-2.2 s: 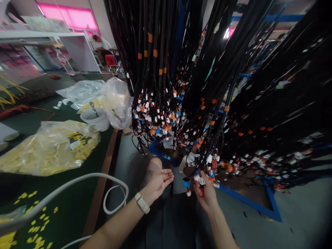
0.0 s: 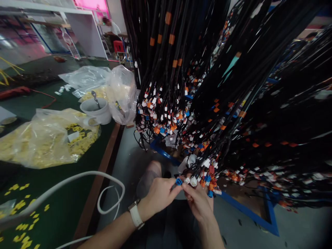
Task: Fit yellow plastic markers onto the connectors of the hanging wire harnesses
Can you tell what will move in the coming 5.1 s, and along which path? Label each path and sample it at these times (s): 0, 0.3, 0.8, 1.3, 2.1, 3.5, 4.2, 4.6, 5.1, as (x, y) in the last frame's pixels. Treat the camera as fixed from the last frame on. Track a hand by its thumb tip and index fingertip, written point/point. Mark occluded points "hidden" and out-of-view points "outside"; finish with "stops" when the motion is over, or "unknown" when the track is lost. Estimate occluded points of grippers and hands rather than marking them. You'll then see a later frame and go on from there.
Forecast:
left hand: (181, 186)/(178, 191) (182, 188)/(179, 190) (172, 173)/(174, 170) (172, 171)/(173, 172) (176, 177)/(176, 176) (178, 186)/(180, 187) (182, 192)/(178, 195) (183, 194)/(176, 197) (184, 195)/(179, 199)
right hand: (185, 184)/(188, 178) (183, 185)/(189, 178) (186, 181)/(189, 177) (186, 180)/(188, 176) (187, 181)/(189, 177) (183, 186)/(187, 181) (185, 190)/(186, 181) (185, 192)/(187, 186) (185, 194)/(186, 189)

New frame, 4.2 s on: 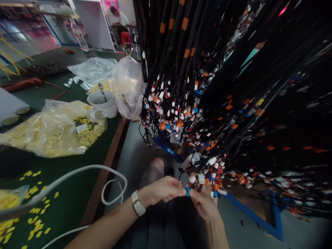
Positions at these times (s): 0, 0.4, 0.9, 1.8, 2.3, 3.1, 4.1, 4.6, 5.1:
black wire harness with coloured connectors: (196, 181) (197, 183) (197, 181) (195, 174) (200, 179) (193, 176) (189, 177) (188, 178) (188, 180)
left hand: (188, 193)/(183, 194) (189, 195)/(180, 197) (190, 196)/(184, 199) (178, 172)/(178, 178) (180, 176)/(180, 176) (183, 177)/(184, 180) (185, 179)/(184, 179) (183, 182)/(185, 183) (185, 185)/(184, 181)
right hand: (191, 190)/(192, 181) (191, 193)/(192, 186) (191, 194)/(192, 189) (204, 175)/(194, 177) (200, 172)/(194, 172) (193, 170)/(191, 173) (189, 168)/(186, 176) (187, 168)/(185, 177) (188, 169)/(185, 179)

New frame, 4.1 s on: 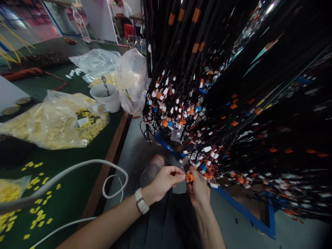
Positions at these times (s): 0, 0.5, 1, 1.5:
left hand: (188, 177)/(186, 176) (185, 180)/(187, 181) (186, 182)/(185, 179) (191, 188)/(190, 176)
right hand: (191, 166)/(188, 174) (189, 166)/(187, 175) (190, 167)/(187, 176) (192, 169)/(188, 181)

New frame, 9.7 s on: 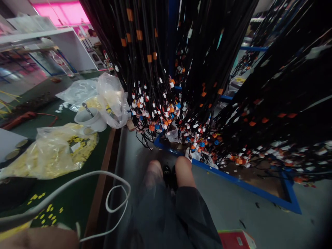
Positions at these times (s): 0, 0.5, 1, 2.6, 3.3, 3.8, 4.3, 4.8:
black wire harness with coloured connectors: hidden hidden hidden (165, 159) (169, 156) (171, 157) (177, 162) (178, 167)

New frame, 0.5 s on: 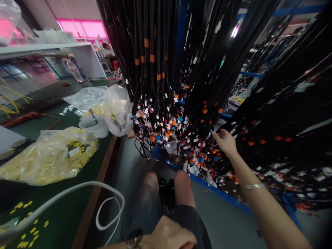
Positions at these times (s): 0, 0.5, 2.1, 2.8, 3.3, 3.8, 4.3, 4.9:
black wire harness with coloured connectors: hidden hidden (165, 173) (169, 170) (171, 172) (177, 177) (177, 182) (175, 178)
right hand: (213, 132)/(219, 129) (202, 131)/(203, 131) (179, 146)/(170, 151) (175, 156)/(175, 152) unknown

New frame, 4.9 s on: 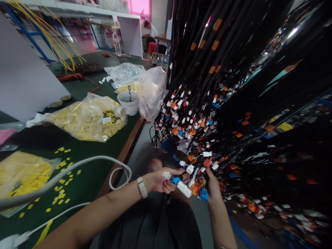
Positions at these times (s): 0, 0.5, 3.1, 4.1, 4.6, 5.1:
black wire harness with coloured connectors: (194, 180) (196, 179) (205, 193) (200, 191) (200, 190) (199, 188)
handful of yellow plastic markers: hidden hidden (112, 119) (94, 121) (61, 125) hidden
left hand: (181, 173)/(176, 180) (171, 156)/(168, 164) (114, 123)/(114, 123) (95, 112)/(94, 116) (61, 113)/(74, 119) outside
right hand: (205, 166)/(203, 173) (206, 168)/(200, 170) (207, 187)/(207, 182) (201, 183)/(200, 177) (200, 179)/(200, 179) (196, 184)/(196, 175)

